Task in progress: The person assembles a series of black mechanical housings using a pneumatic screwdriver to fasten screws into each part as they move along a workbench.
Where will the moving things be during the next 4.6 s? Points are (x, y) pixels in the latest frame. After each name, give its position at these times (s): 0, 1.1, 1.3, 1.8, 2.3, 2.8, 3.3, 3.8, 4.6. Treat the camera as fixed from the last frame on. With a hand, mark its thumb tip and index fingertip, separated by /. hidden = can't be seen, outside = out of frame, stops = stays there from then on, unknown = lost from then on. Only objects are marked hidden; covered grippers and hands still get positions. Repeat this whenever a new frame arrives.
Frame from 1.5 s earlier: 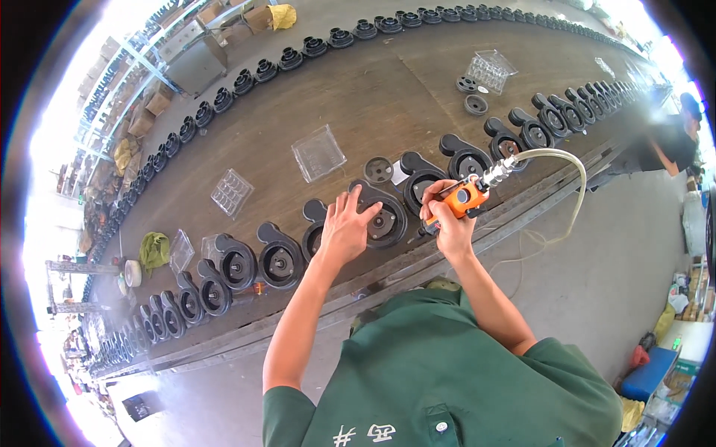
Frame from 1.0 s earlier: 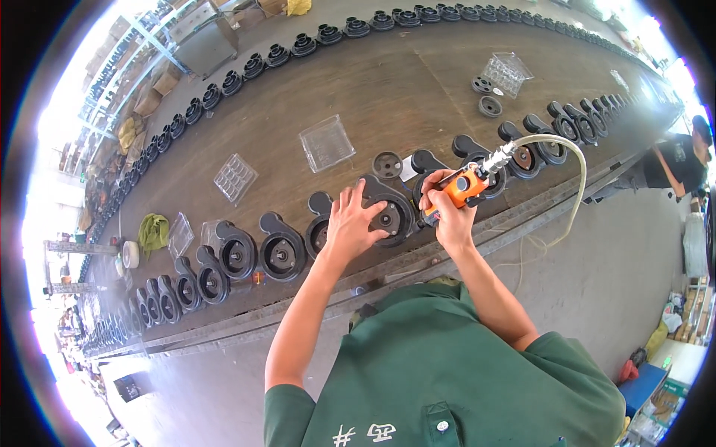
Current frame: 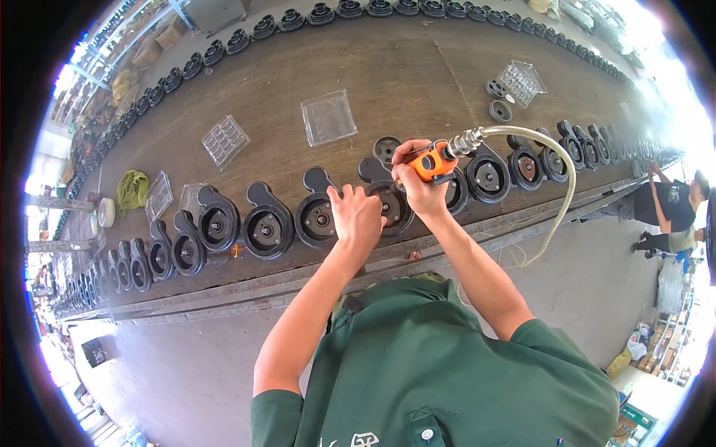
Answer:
orange pneumatic screwdriver: (432, 163) (414, 158) (432, 171) (442, 183) (428, 200) (437, 164) (432, 158) (422, 160) (405, 172)
left hand: (381, 220)/(371, 207) (382, 219)/(372, 206) (382, 218)/(372, 206) (383, 219)/(371, 206) (383, 218)/(374, 209) (391, 239)/(378, 233) (386, 218)/(382, 225) stops
right hand: (399, 165)/(404, 152) (385, 167)/(383, 156) (398, 178)/(399, 163) (409, 189)/(410, 175) (398, 206)/(399, 194) (404, 166)/(406, 152) (402, 160)/(403, 147) (391, 168)/(393, 160) (376, 181)/(372, 166)

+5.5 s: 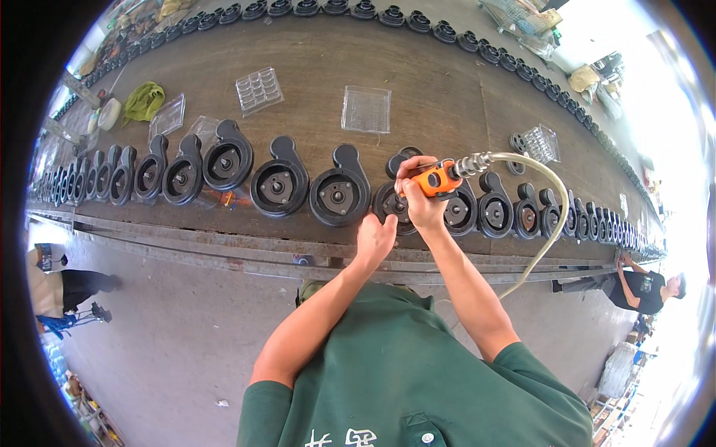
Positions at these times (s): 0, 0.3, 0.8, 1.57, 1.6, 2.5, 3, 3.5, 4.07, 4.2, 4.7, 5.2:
orange pneumatic screwdriver: (436, 179) (430, 184) (433, 178) (425, 187) (423, 188) (456, 209) (463, 212) (445, 208) (538, 257) (536, 259) (531, 248) (513, 211)
left hand: (392, 217)/(382, 224) (392, 218)/(381, 223) (393, 217)/(380, 221) (390, 216)/(382, 228) (390, 215)/(382, 228) (387, 215)/(384, 226) (388, 216)/(386, 229) (388, 217)/(386, 227) (442, 209)/(453, 199) (439, 205)/(452, 196) (438, 221)/(444, 193) (434, 221)/(442, 194)
right hand: (403, 180)/(407, 166) (398, 184)/(403, 172) (400, 179)/(404, 166) (393, 188)/(397, 175) (392, 189)/(395, 176) (424, 200)/(431, 184) (436, 205)/(440, 192) (418, 206)/(422, 193) (523, 237)/(535, 228) (522, 241)/(535, 233) (519, 229)/(529, 224) (495, 196)/(504, 190)

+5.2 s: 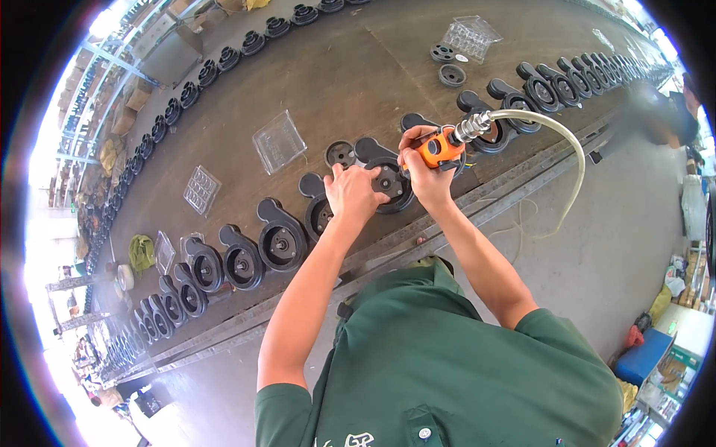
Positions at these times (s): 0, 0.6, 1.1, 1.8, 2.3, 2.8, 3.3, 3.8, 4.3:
orange pneumatic screwdriver: (437, 149) (432, 144) (426, 125) (417, 124) (402, 125) (404, 121) (427, 138) (438, 149) (424, 164)
right hand: (405, 148)/(410, 135) (401, 147)/(403, 135) (395, 131)/(397, 119) (387, 133)/(389, 125) (375, 137)/(374, 130) (377, 134)/(375, 125) (394, 149)/(393, 138) (406, 157)/(405, 147) (394, 174)/(394, 163)

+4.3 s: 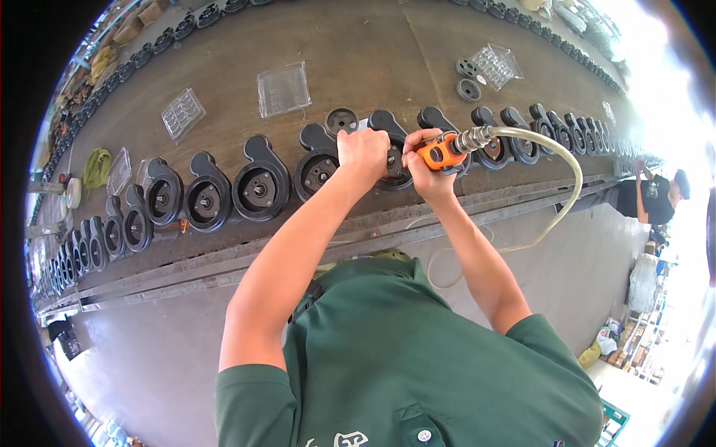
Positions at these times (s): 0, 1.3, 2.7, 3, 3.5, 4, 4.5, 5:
orange pneumatic screwdriver: (440, 153) (431, 136) (473, 150) (438, 151) (435, 159) (442, 165) (455, 175) (466, 175)
left hand: (378, 171)/(380, 152) (381, 195)/(360, 138) (381, 204)/(372, 175) (377, 204)/(371, 177) (367, 203)/(377, 170) (370, 205)/(365, 176) (374, 204)/(369, 175) (383, 211)/(381, 182)
right hand: (406, 152)/(412, 142) (396, 137)/(402, 125) (444, 144)/(450, 130) (415, 148)/(419, 135) (411, 154)/(414, 143) (417, 157)/(423, 146) (430, 161)/(438, 151) (442, 159)/(452, 150)

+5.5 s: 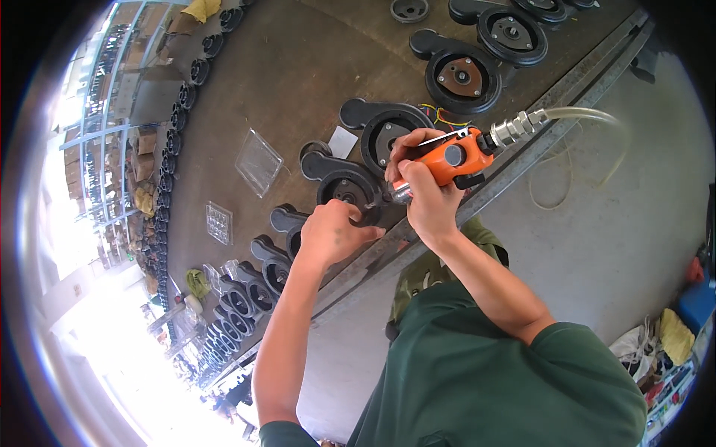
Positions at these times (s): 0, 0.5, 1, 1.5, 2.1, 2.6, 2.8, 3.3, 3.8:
orange pneumatic screwdriver: (451, 160) (338, 146) (327, 158) (357, 149) (380, 131) (463, 145) (469, 155) (450, 168) (396, 202)
black round housing with side arm: (348, 191) (348, 191) (348, 191) (348, 191) (363, 201) (327, 178) (349, 193) (355, 200) (336, 180)
left hand: (379, 236)/(357, 223) (356, 231)/(359, 213) (357, 239)/(362, 220) (336, 236)/(334, 224) (365, 242)/(356, 234) (347, 219)/(333, 203) (363, 235)/(354, 219) (377, 236)/(355, 215) (353, 221)/(338, 187)
right hand: (404, 162)/(409, 143) (321, 172)/(321, 162) (324, 186)/(314, 177) (349, 170)/(348, 143) (369, 154)/(371, 124) (433, 164)/(433, 127) (442, 173)/(442, 138) (422, 192)/(421, 162) (366, 211)/(378, 206)

